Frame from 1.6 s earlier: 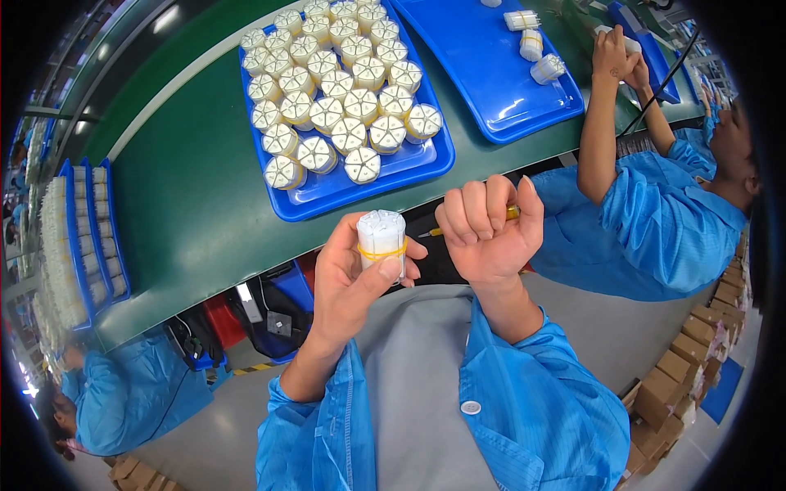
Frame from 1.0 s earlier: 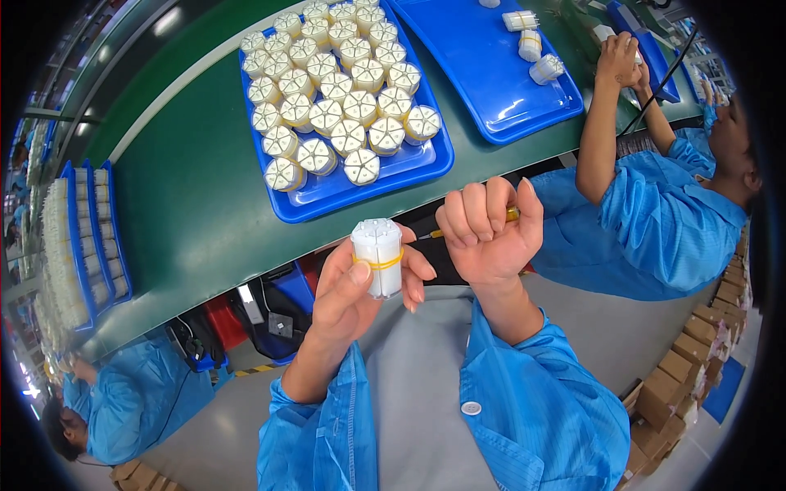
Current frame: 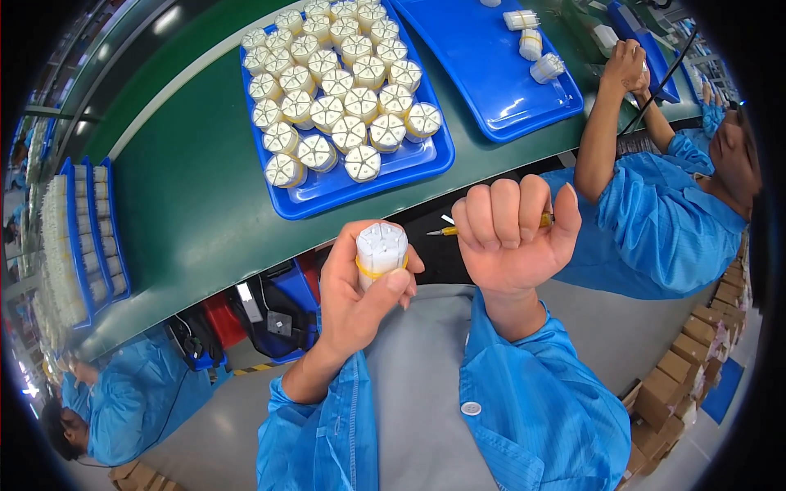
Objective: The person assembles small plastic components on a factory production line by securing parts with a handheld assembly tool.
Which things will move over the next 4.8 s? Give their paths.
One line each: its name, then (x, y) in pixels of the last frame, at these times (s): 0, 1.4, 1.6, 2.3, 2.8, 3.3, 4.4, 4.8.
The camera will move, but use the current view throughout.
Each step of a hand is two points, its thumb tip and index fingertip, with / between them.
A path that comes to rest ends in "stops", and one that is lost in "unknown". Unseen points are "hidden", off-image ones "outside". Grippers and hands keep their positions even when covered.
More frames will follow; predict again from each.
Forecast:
yellow-handled pick tool: (497, 226) (495, 221) (495, 221) (493, 225) (484, 237) (478, 237) (492, 221) (495, 212)
white parts bundle with yellow band: (382, 254) (379, 246) (379, 240) (377, 246) (390, 265) (392, 265) (313, 206) (317, 182)
left hand: (404, 270)/(394, 229) (410, 250)/(381, 219) (406, 248)/(383, 215) (407, 257)/(380, 218) (424, 282)/(403, 240) (420, 272)/(407, 238) (328, 219)/(304, 187) (318, 200)/(301, 157)
right hand: (574, 185)/(532, 236) (575, 181)/(531, 233) (577, 182)/(532, 232) (573, 184)/(529, 236) (581, 187)/(526, 254) (560, 179)/(517, 255) (535, 173)/(515, 223) (522, 168)/(511, 213)

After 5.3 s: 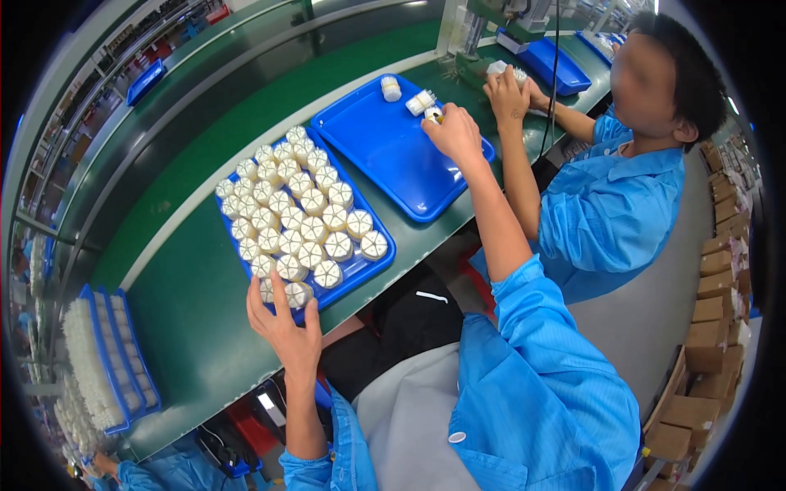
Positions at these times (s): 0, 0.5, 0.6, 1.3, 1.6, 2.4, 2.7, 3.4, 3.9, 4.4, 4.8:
yellow-handled pick tool: (440, 119) (415, 201) (401, 256) (412, 294) (409, 300) stops
white parts bundle with yellow band: (434, 117) (374, 201) (359, 278) (348, 326) (350, 334) (374, 360) (362, 346) (347, 335) (349, 338) (349, 344) (349, 347)
left hand: (309, 305)/(275, 274) (315, 340)/(273, 317) (346, 334)/(313, 300) (365, 333)/(345, 308) (352, 341)/(356, 312) (387, 360)/(381, 347) (368, 349)/(362, 327) (364, 340)/(338, 318) (357, 345)/(348, 319) (345, 352)/(352, 321) (335, 353)/(360, 321)
right hand: (424, 119)/(442, 113) (385, 213)/(386, 198) (371, 273)/(369, 262) (381, 298)/(380, 311) (379, 302)/(385, 317) stops

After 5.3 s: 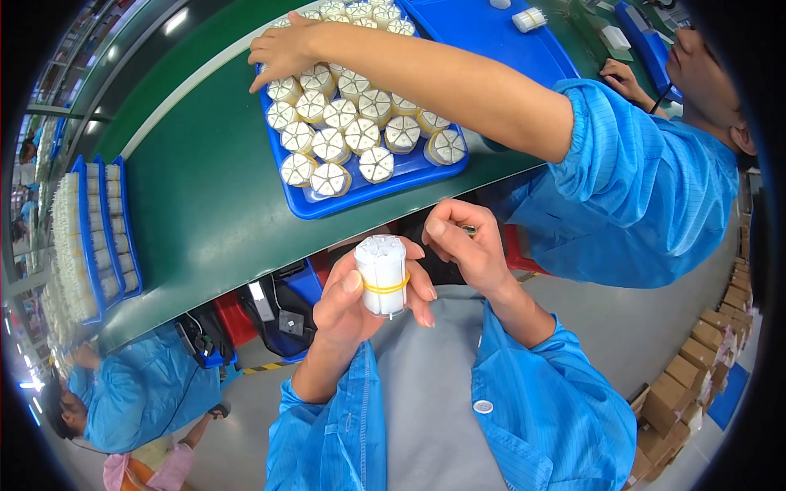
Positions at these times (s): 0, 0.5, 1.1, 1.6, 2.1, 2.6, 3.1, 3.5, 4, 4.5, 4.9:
yellow-handled pick tool: (468, 231) (466, 231) (457, 247) (441, 271) (435, 269) (429, 267) (423, 265) (463, 243) (492, 227) (501, 234) (496, 232)
white parts bundle with yellow band: (382, 275) (374, 278) (381, 274) (402, 280) (400, 280) (400, 271) (402, 273) (401, 267) (392, 225) (414, 160) hidden
left hand: (346, 274)/(416, 246) (326, 271)/(412, 254) (352, 286)/(415, 245) (417, 310)/(418, 250) (425, 308)/(416, 252) (427, 287)/(411, 244) (429, 286)/(413, 246) (428, 281)/(412, 239) (403, 241)/(383, 201) (409, 183)/(420, 136) (420, 171)/(440, 120)
right hand: (433, 223)/(435, 240) (431, 224)/(429, 242) (491, 215)/(481, 246) (616, 221)/(542, 291) (555, 216)/(502, 292) (518, 173)/(481, 243) (529, 176)/(499, 247) (511, 169)/(485, 232) (527, 179)/(512, 218) (527, 195)/(513, 228) (518, 192)/(505, 225)

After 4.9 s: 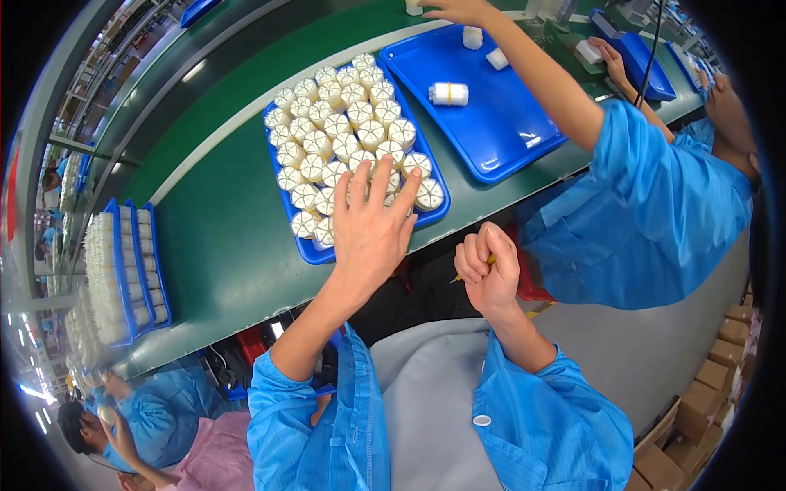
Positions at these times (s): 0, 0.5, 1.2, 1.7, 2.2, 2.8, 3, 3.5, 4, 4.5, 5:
yellow-handled pick tool: (479, 266) (491, 239) (475, 114) (446, 253) (457, 254) (474, 245) (476, 245) (474, 246) (480, 250) (447, 273) (472, 275)
white parts bundle with yellow band: (448, 93) (448, 93) (455, 101) (380, 256) (379, 264) (389, 279) (395, 288) (388, 294) (382, 283) (390, 283) (392, 286)
left hand: (410, 218)/(419, 171) (408, 218)/(419, 181) (396, 274)/(388, 242) (408, 265)/(391, 223) (401, 277)/(400, 242) (404, 304)/(401, 258) (418, 316)/(409, 284) (411, 303)/(419, 290) (387, 299)/(400, 264) (411, 294)/(399, 255) (411, 299)/(403, 262)
right hand: (495, 227)/(488, 258) (469, 220)/(471, 240) (453, 119)/(470, 113) (404, 274)/(404, 240) (416, 259)/(408, 249) (439, 238)/(431, 242) (440, 237)/(433, 243) (439, 237)/(432, 246) (453, 236)/(446, 257) (571, 241)/(521, 292) (551, 245)/(502, 295)

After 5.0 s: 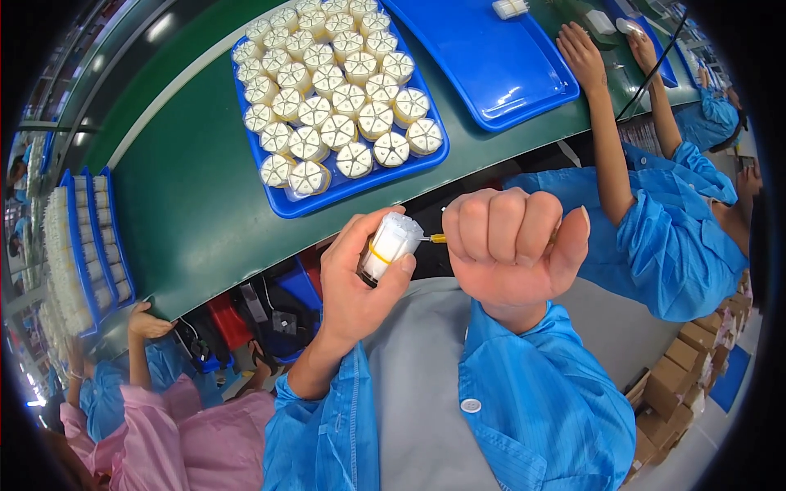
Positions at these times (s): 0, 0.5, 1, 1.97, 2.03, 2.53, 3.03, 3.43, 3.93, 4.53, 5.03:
yellow-handled pick tool: (494, 237) (479, 222) (493, 228) hidden hidden hidden hidden hidden hidden hidden (353, 150)
white parts bundle with yellow band: (309, 179) (309, 179) (309, 179) (309, 179) (309, 179) (309, 179) (309, 179) (309, 179) (309, 179) (309, 179) (221, 230)
white parts bundle with yellow band: (391, 150) (391, 150) (391, 150) (391, 150) (391, 150) (391, 150) (391, 150) (391, 150) (391, 150) (391, 150) (274, 200)
white parts bundle with yellow band: (391, 247) (395, 246) (394, 249) (359, 240) (341, 236) (283, 201) (291, 190) (294, 186) (294, 186) (294, 186) (206, 233)
blue tray of white bundles: (338, 102) (338, 102) (338, 102) (338, 102) (338, 102) (338, 102) (338, 102) (338, 102) (338, 102) (333, 88) (241, 140)
left hand: (406, 260)/(396, 215) (412, 259)/(404, 208) (388, 258)/(411, 216) (367, 249)/(348, 208) (355, 246)/(332, 208) (300, 206)/(268, 187) (306, 202)/(280, 172) (309, 199)/(278, 176) (309, 190)/(285, 178) (304, 193)/(266, 180) (201, 264)/(183, 265)
right hand: (590, 212)/(528, 264) (554, 173)/(513, 240) (572, 174)/(535, 230) (467, 187)/(472, 223) (463, 190)/(471, 223) (442, 200)/(453, 227) (434, 204)/(447, 231) (450, 179)/(451, 192) (464, 123)/(454, 101) (451, 126)/(444, 93) (331, 168)/(325, 125)

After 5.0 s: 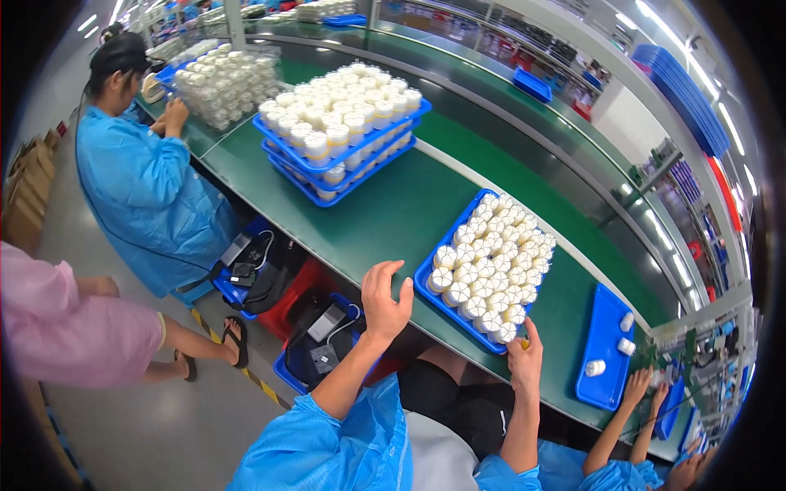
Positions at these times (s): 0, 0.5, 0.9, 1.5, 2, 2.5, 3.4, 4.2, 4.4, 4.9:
yellow-handled pick tool: (524, 344) (463, 282) (444, 269) (444, 255) (488, 299) (550, 357) (535, 361) (543, 363) stops
white parts bundle with yellow band: (456, 295) (384, 227) (373, 216) (375, 212) (375, 212) (375, 212) hidden hidden hidden hidden
white parts bundle with yellow band: (488, 322) (417, 255) (403, 242) (408, 237) (408, 237) (408, 237) hidden hidden hidden hidden
white parts bundle with yellow band: (440, 280) (369, 215) (358, 203) (360, 202) (360, 202) (360, 202) hidden hidden hidden hidden
blue tray of white bundles: (490, 270) (428, 217) (416, 210) (412, 198) stops
empty blue plastic tray: hidden hidden hidden hidden hidden hidden (723, 136) (697, 103) (704, 103) (724, 120)
left hand: (408, 282)/(401, 264) (378, 289)/(382, 272) (379, 290)/(382, 278) (389, 298)/(391, 285) (386, 296)/(391, 285) (465, 288)/(472, 272) (710, 115)/(715, 109) (702, 94)/(700, 87) (702, 88)/(698, 83) (716, 111)/(715, 98)
right hand: (511, 340)/(524, 318) (447, 278)/(468, 254) (429, 266)/(456, 243) (430, 254)/(452, 231) (476, 295)/(475, 282) (545, 349)/(544, 339) (531, 357)/(534, 344) (538, 355)/(539, 345) stops

